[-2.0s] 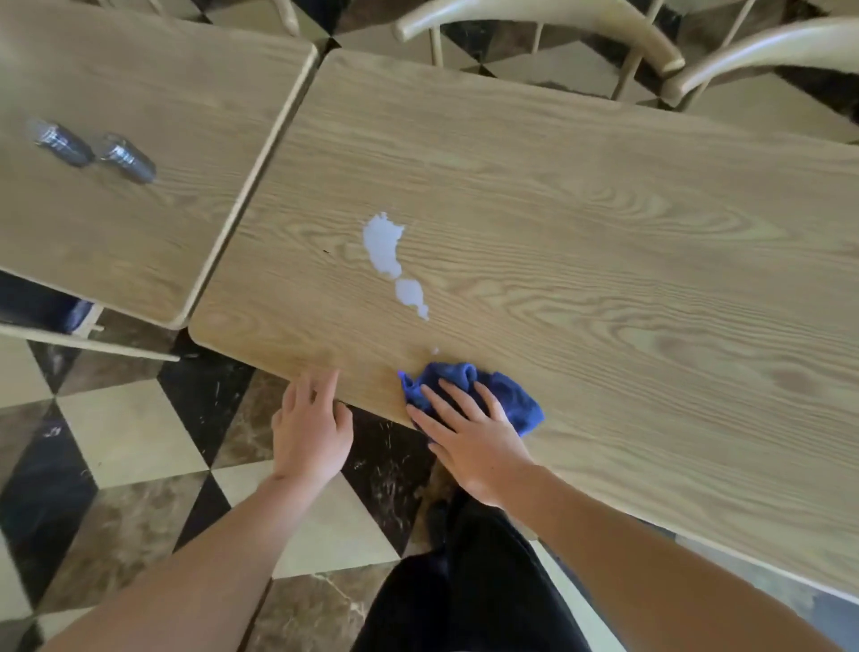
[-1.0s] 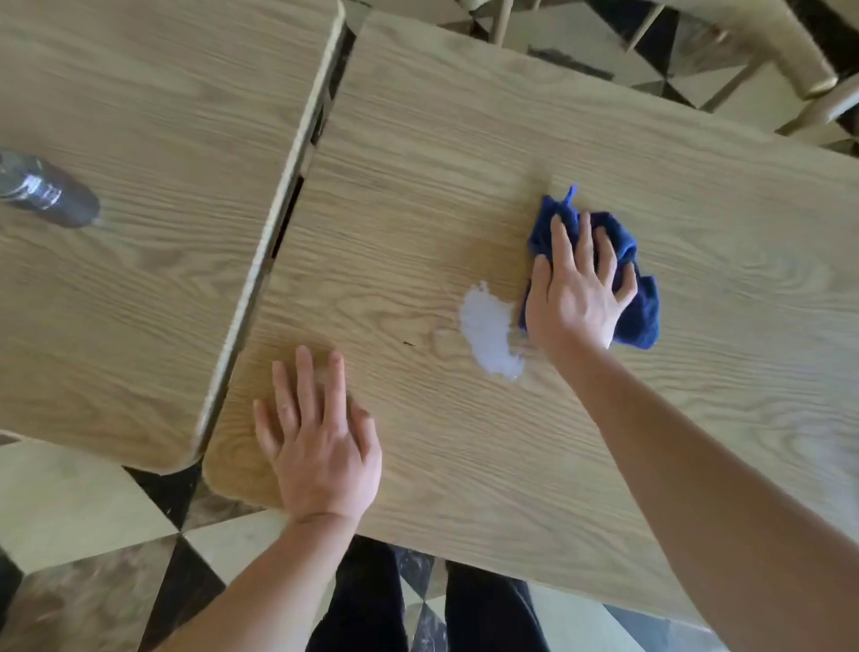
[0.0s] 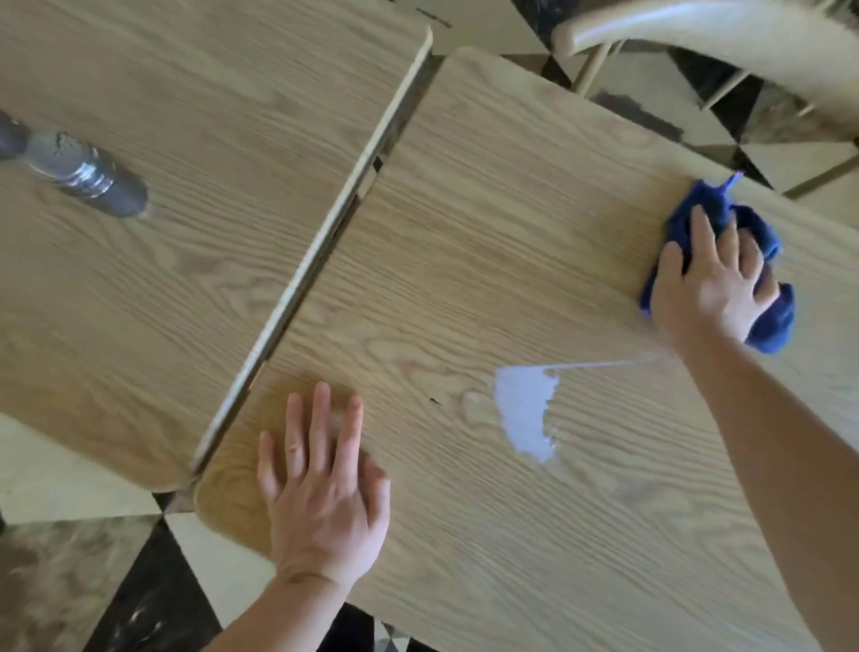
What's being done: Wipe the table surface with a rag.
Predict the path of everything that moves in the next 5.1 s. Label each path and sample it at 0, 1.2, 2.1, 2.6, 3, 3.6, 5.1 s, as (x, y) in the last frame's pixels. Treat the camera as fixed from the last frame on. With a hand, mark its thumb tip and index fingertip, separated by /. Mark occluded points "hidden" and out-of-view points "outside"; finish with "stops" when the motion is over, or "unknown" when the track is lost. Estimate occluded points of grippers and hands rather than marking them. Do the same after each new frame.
blue rag: (721, 266) (637, 324) (622, 345) (494, 604) (573, 325) (504, 439) outside
left hand: (366, 465)/(345, 400) (368, 467)/(347, 401) (359, 466)/(349, 398) (356, 468)/(348, 400) (359, 469)/(348, 398) (358, 469)/(348, 403) outside
right hand: (676, 248)/(698, 219) (563, 320)/(592, 284) (541, 333)/(572, 296) outside/(443, 611) (515, 325)/(522, 281) (430, 447)/(450, 395) outside

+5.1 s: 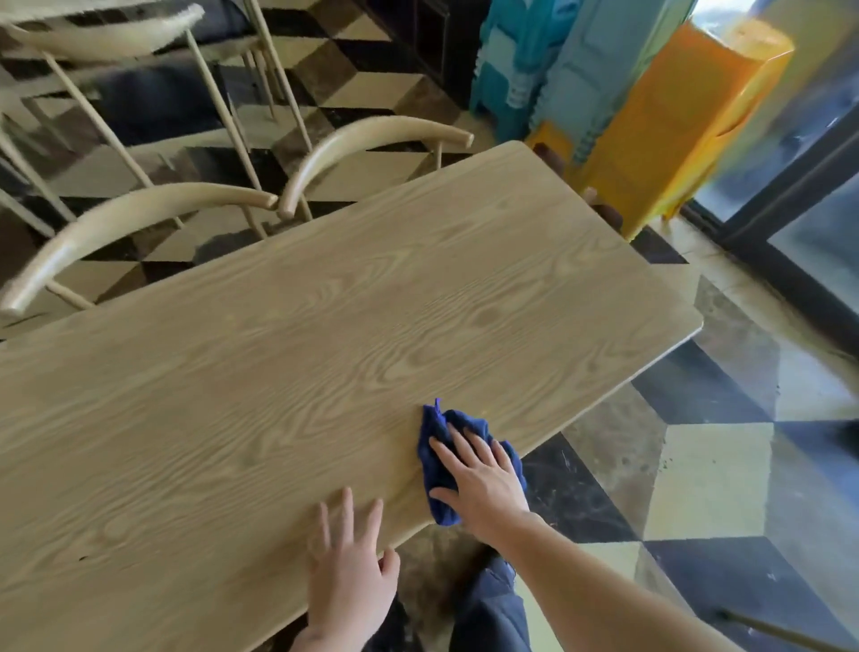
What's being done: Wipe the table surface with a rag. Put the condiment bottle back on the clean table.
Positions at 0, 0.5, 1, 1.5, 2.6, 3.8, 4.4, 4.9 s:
blue rag: (467, 461) (583, 396) (652, 337) (656, 307) (653, 295) stops
left hand: (391, 549)/(378, 499) (529, 441)/(510, 400) (596, 375)/(574, 337) (581, 383)/(562, 353) (569, 364)/(549, 357) outside outside outside
right hand: (429, 489)/(433, 439) (553, 413)/(550, 372) (625, 339)/(628, 315) (624, 309)/(633, 287) (647, 339)/(628, 309) outside outside outside

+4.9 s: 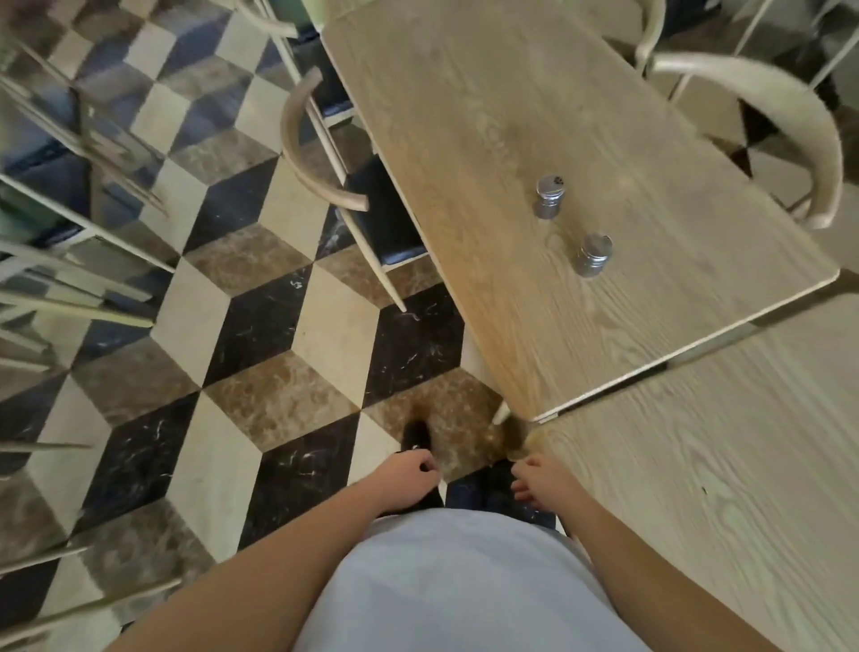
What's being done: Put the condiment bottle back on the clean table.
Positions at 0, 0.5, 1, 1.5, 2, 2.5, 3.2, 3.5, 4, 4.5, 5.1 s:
condiment shaker with metal lid: (549, 196) (549, 196) (549, 196) (549, 196) (551, 204) (544, 248) (503, 508) (497, 607) outside outside outside
condiment shaker with metal lid: (592, 254) (592, 254) (592, 254) (592, 254) (593, 260) (549, 316) (477, 598) outside outside outside outside
left hand: (436, 473)/(437, 476) (362, 308)/(364, 314) (432, 259)/(432, 266) (530, 204)/(532, 179) (551, 210)/(567, 195) (535, 260)/(555, 246) (482, 522)/(519, 518) (478, 618)/(518, 626) outside outside outside
right hand: (517, 470)/(515, 476) (489, 402)/(483, 406) (525, 322)/(531, 330) (563, 241)/(615, 231) (579, 242)/(602, 251) (535, 298)/(555, 307) (473, 577)/(480, 616) outside outside outside outside

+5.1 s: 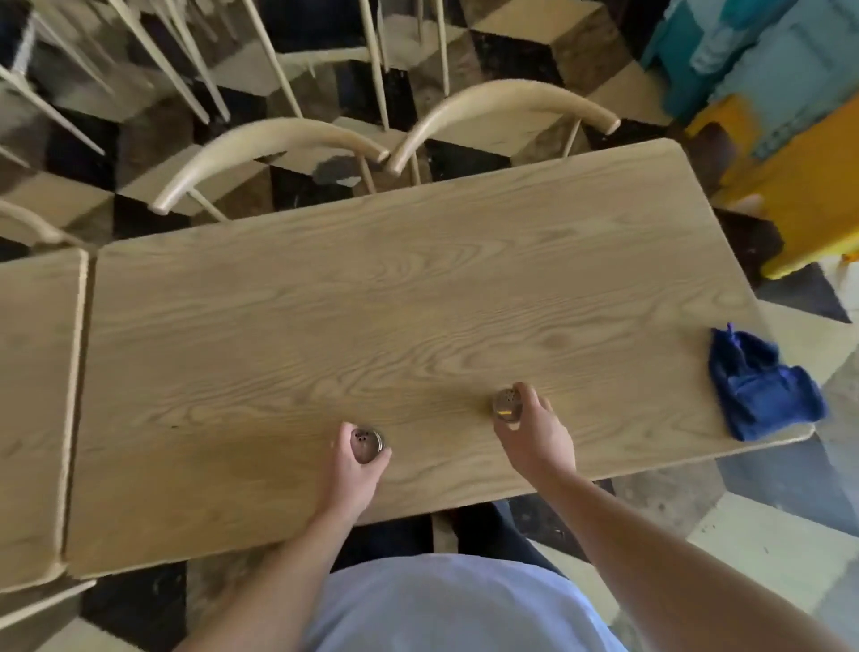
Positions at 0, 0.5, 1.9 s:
condiment shaker with metal lid: (365, 445) (368, 398) (341, 349)
condiment shaker with metal lid: (507, 405) (508, 355) (428, 326)
left hand: (391, 452)/(368, 442) (389, 405)/(372, 392) (358, 357)/(342, 344)
right hand: (498, 421)/(509, 398) (498, 367)/(514, 341) (418, 338)/(435, 315)

